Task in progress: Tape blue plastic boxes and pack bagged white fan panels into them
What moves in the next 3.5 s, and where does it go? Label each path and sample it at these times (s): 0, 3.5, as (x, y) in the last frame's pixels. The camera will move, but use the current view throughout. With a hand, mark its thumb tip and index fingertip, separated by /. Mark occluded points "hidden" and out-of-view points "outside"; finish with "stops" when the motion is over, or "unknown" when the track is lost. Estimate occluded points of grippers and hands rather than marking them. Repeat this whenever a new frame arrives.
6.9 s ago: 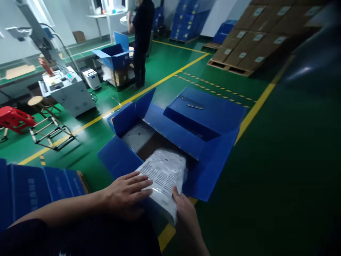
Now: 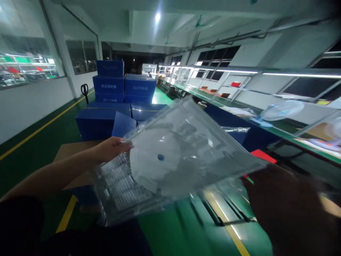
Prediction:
bagged white fan panel: (173, 160) (196, 154)
left hand: (137, 145)/(127, 153) (205, 178)/(200, 174)

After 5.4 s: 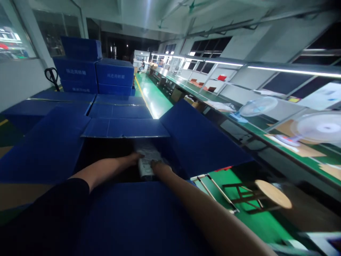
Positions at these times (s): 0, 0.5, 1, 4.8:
right hand: (152, 169)/(152, 162) (161, 166)/(159, 163) (193, 207)/(192, 181) unknown

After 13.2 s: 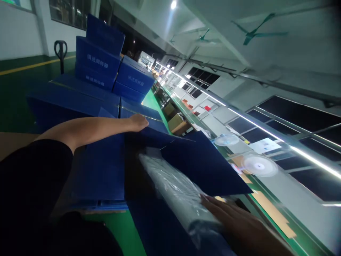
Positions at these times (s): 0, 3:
left hand: (140, 128)/(142, 129) outside/(17, 192)

